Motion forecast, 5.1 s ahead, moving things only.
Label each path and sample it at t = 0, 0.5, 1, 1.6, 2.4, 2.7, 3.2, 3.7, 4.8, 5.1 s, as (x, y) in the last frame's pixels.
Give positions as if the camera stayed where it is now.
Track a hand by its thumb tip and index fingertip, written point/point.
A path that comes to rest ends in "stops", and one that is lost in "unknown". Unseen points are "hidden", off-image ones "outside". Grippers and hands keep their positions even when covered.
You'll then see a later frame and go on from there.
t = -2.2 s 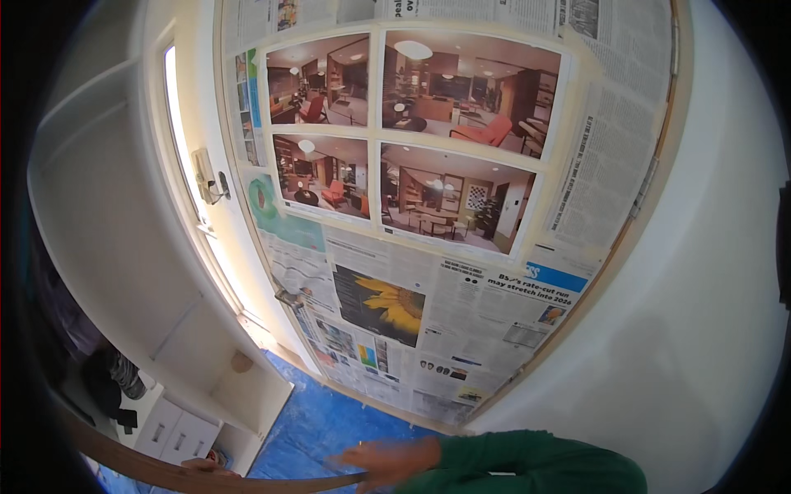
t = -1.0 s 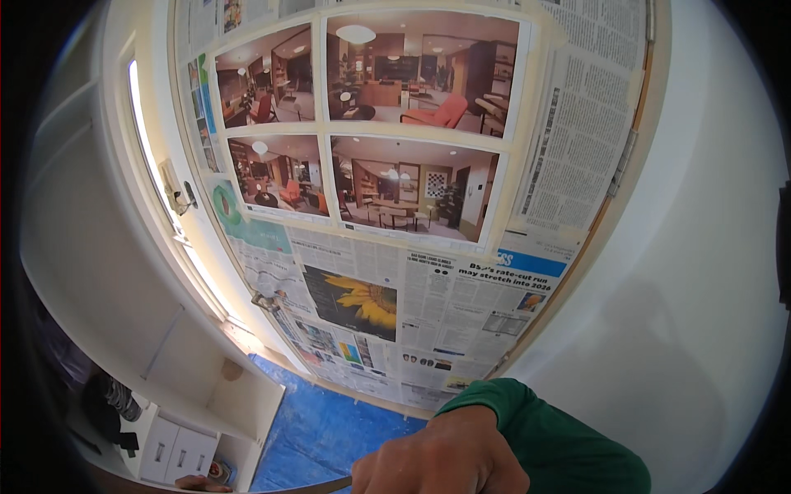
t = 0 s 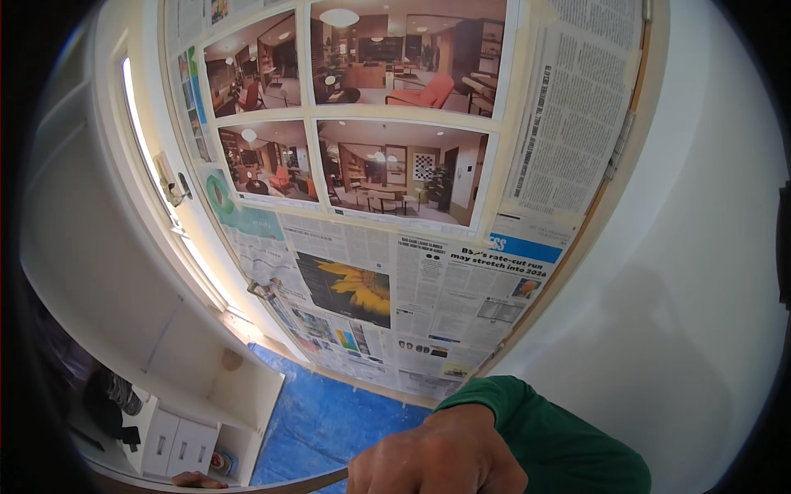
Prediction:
long plywood board with one white face: (204, 489) (208, 491) outside outside hidden hidden hidden hidden (62, 362) (58, 367)
left hand: (194, 469)/(197, 475) (194, 470)/(197, 474) (204, 493)/(206, 489) outside unknown
right hand: outside outside (326, 448)/(302, 422) outside unknown

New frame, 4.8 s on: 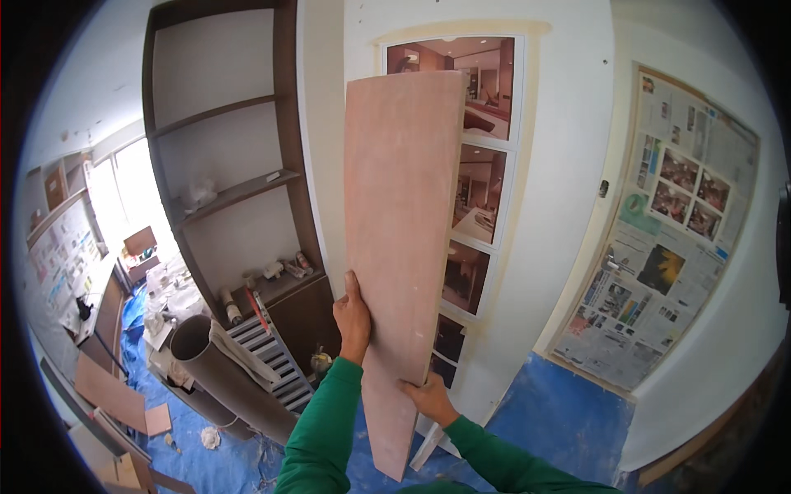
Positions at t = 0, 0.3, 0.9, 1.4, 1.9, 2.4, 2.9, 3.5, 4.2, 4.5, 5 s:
long plywood board with one white face: (395, 253) (375, 255) (257, 331) (354, 308) (428, 258) (441, 327) (237, 478) stops
left hand: (345, 273)/(365, 305) (318, 275)/(343, 295) (232, 317)/(247, 304) (299, 289)/(314, 289) (378, 269)/(389, 295) (389, 305)/(374, 308) outside outside outside outside unknown
right hand: (399, 385)/(402, 375) (377, 389)/(380, 379) (327, 422)/(325, 393) (370, 406)/(373, 395) (420, 378)/(421, 372) (420, 378)/(428, 359) (457, 472)/(460, 457) (359, 475)/(362, 469) (230, 450)/(234, 450) (218, 457)/(223, 458) (195, 486)/(202, 485)

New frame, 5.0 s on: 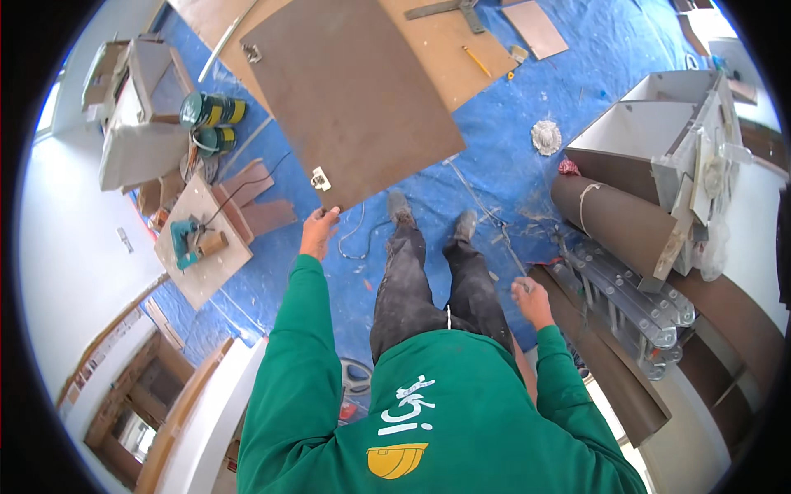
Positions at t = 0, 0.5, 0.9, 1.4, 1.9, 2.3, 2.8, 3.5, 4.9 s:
brown cabinet door with hinges: (350, 96) (367, 90) (381, 97) stops
left hand: (333, 206)/(332, 206) (348, 203)/(349, 209) (362, 204)/(364, 210) (367, 207)/(367, 215) (369, 198)/(354, 184) (375, 156)/(363, 168) (366, 163)/(363, 178) (358, 220)/(354, 229) (224, 240)/(232, 239)
right hand: (515, 286)/(516, 282) (488, 132)/(488, 134) (488, 144)/(469, 148) (476, 163)/(473, 164) (499, 311)/(501, 311) (488, 322)/(486, 319) (487, 329)/(486, 327) (513, 305)/(509, 306) (455, 311)/(462, 302)

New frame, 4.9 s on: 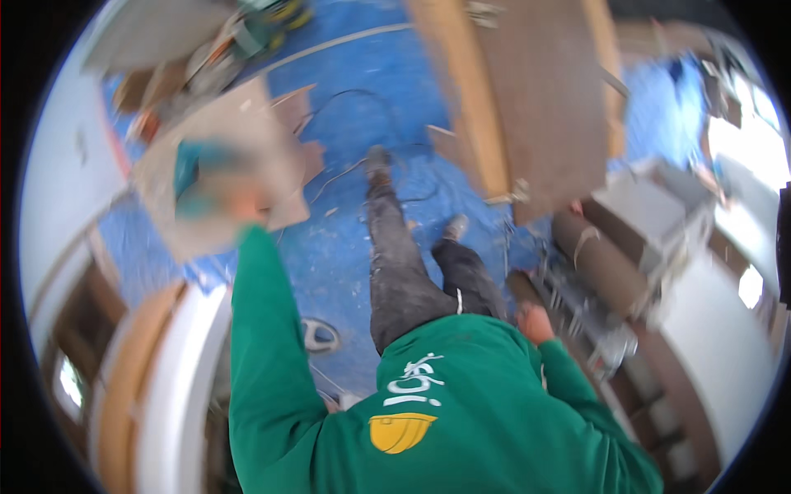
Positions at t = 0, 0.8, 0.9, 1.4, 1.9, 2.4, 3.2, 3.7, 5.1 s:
wooden hand plane with teal blade: (229, 201) (588, 319) (596, 339) (504, 309) (635, 220) (605, 201) (560, 255) (567, 307) (390, 422)
left hand: (249, 184)/(257, 183) (493, 309)/(485, 285) (499, 336)/(510, 309) (562, 156)/(581, 135) (562, 158)/(582, 136) (565, 161)/(584, 139) (563, 152)/(582, 131) (565, 152)/(583, 128) (389, 306)/(388, 265)
right hand: (516, 316)/(521, 309) (513, 301)/(517, 284) (530, 306)/(525, 299) (450, 302)/(444, 305) (580, 199)/(566, 206) (597, 180)/(599, 185) (508, 251)/(489, 238) (509, 296)/(515, 277) (465, 352)/(480, 320)

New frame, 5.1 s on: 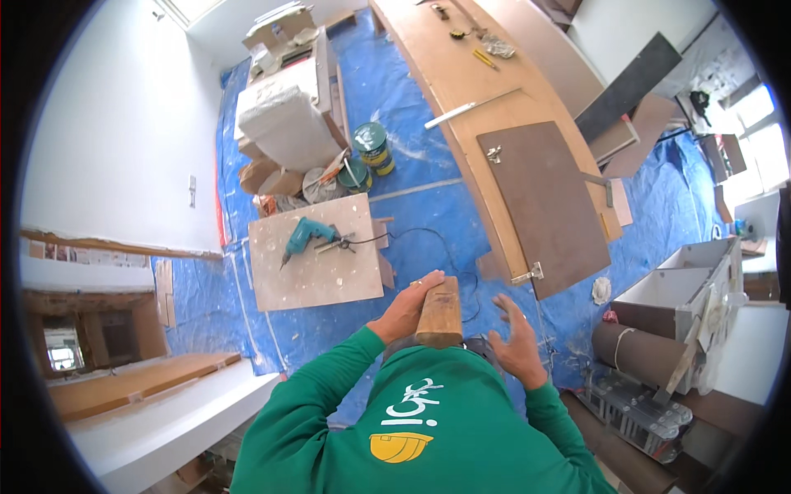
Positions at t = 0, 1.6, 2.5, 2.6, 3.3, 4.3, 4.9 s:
wooden hand plane with teal blade: (440, 311) (651, 302) (657, 211) (653, 201) (631, 141) (577, 55) (573, 74)
claw hammer with wooden handle: (467, 17) (467, 17) (467, 17) (467, 17) (467, 17) (468, 27) (523, 41)
left hand: (442, 304)/(444, 280) (650, 300)/(657, 285) (657, 201)/(648, 190) (654, 195)/(645, 184) (623, 126)/(609, 126) (568, 60)/(560, 57) (572, 80)/(567, 79)
right hand: (494, 334)/(501, 301) (688, 288)/(680, 281) (665, 169)/(657, 166) (661, 162)/(654, 159) (570, 66)/(565, 64) (473, 25)/(470, 26) (528, 42)/(521, 43)

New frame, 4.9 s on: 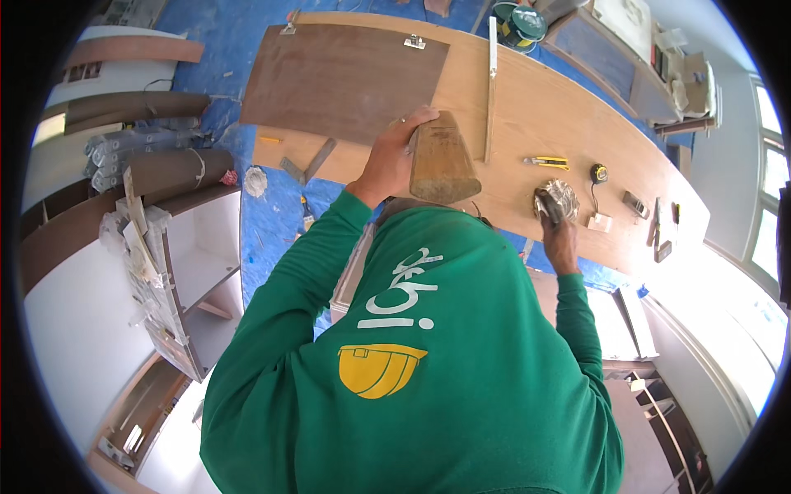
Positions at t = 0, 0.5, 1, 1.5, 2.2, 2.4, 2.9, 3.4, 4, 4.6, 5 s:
wooden hand plane with teal blade: (441, 157) (409, 64) (449, 74) (448, 74) (433, 49) (481, 121) (495, 110) (497, 108) (449, 61) (450, 68) (461, 75)
claw hammer with wooden handle: (550, 209) (524, 188) (551, 202) (559, 189) (556, 177) (560, 187) (553, 186) (547, 184) (553, 185) (545, 239) (537, 196)
left hand: (431, 147)/(434, 117) (430, 89)/(434, 85) (460, 67)/(462, 65) (463, 101)/(470, 94) (462, 106)/(464, 80) (457, 96)/(470, 52) (481, 102)/(489, 43) (483, 102)/(485, 41) (472, 94)/(475, 85) (424, 61)/(471, 83) (425, 82)/(477, 99)
right hand: (545, 213)/(548, 203) (522, 203)/(525, 199) (522, 199)/(532, 199) (538, 200)/(546, 189) (539, 193)/(544, 190) (543, 200)/(545, 211) (539, 205)/(538, 212) (534, 201)/(534, 204) (538, 202)/(539, 201) (529, 237)/(541, 210) (532, 204)/(548, 179)

